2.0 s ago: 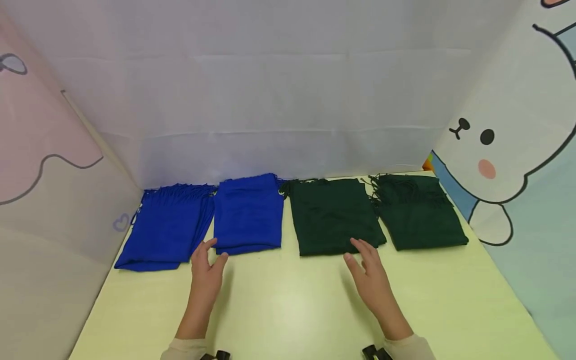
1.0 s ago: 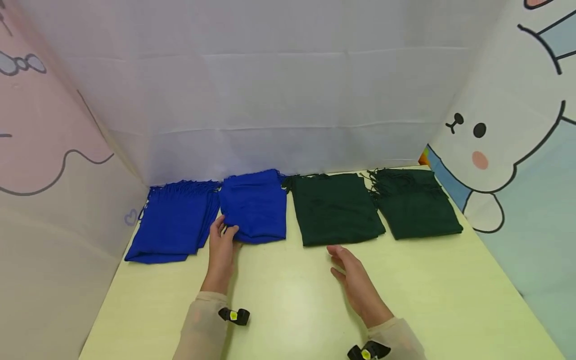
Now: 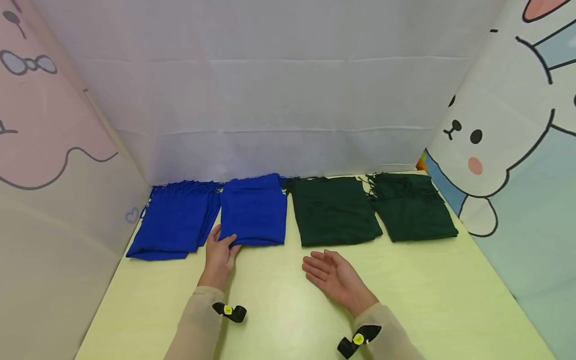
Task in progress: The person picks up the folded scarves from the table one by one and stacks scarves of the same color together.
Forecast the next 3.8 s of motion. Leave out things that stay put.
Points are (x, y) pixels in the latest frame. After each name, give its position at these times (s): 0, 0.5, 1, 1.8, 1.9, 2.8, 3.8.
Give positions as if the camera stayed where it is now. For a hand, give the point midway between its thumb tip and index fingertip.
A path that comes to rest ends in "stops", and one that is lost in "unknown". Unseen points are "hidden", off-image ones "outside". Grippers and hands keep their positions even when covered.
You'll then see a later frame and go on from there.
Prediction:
folded blue fringed scarf: (254, 211) (254, 212) (254, 212) (255, 217) (254, 218) (253, 233) (254, 231)
left hand: (226, 230) (218, 231) (220, 224) (230, 234) (230, 235) (223, 252) (125, 255)
right hand: (317, 252) (297, 241) (283, 232) (278, 231) (277, 231) (279, 246) (282, 247)

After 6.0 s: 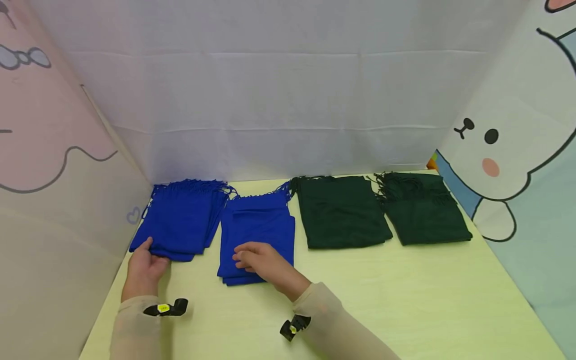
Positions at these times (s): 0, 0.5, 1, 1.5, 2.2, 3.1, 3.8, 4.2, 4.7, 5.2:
folded blue fringed scarf: hidden (178, 223) (179, 225) (178, 228) (182, 238) (182, 242) (167, 249) (181, 243) (214, 231) (247, 211)
right hand: (234, 252) (226, 250) (216, 244) (216, 245) (202, 239) (205, 240) (190, 234) (205, 231) (240, 222) (271, 202)

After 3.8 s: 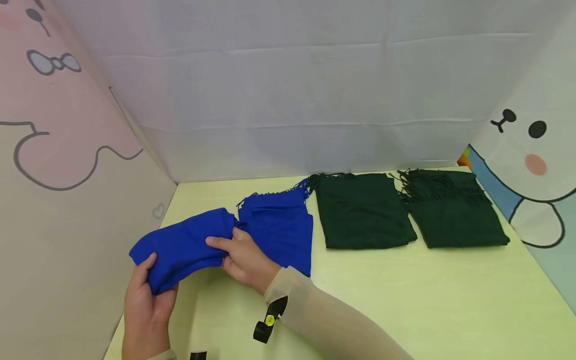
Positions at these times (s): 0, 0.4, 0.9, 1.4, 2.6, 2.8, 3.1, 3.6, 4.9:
folded blue fringed scarf: (185, 247) (199, 242) (230, 230) (262, 210) (278, 205) (276, 218) (275, 227) (271, 238) (274, 241)
left hand: (150, 249) (163, 240) (193, 225) (229, 202) (252, 195) (250, 211) (246, 225) (242, 246) (247, 263)
right hand: (208, 232) (222, 230) (255, 222) (287, 202) (301, 203) (300, 218) (296, 233) (291, 253) (294, 264)

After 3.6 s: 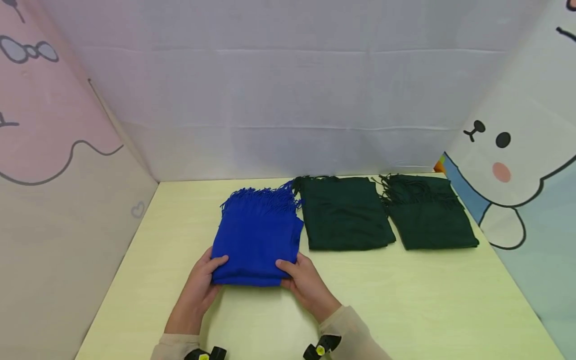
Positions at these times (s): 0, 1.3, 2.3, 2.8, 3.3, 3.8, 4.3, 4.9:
left hand: (226, 247) (231, 264) (267, 248) (304, 233) (308, 225) (316, 220) (326, 225) (323, 220)
right hand: (275, 253) (278, 264) (330, 251) (351, 246) (365, 248) (369, 250) (374, 256) (378, 247)

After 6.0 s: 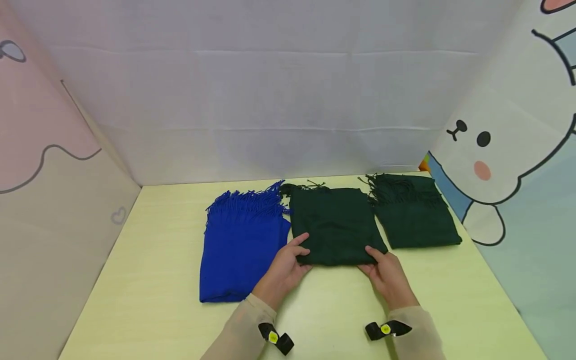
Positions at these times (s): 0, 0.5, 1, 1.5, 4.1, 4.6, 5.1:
folded dark green fringed scarf: (336, 226) (338, 239) (340, 248) (344, 249) stops
left hand: (307, 241) (307, 255) (305, 266) (297, 265) (343, 271) (369, 261) (392, 258)
right hand: (366, 243) (371, 259) (374, 270) (406, 261) (443, 223) (442, 230) (448, 239)

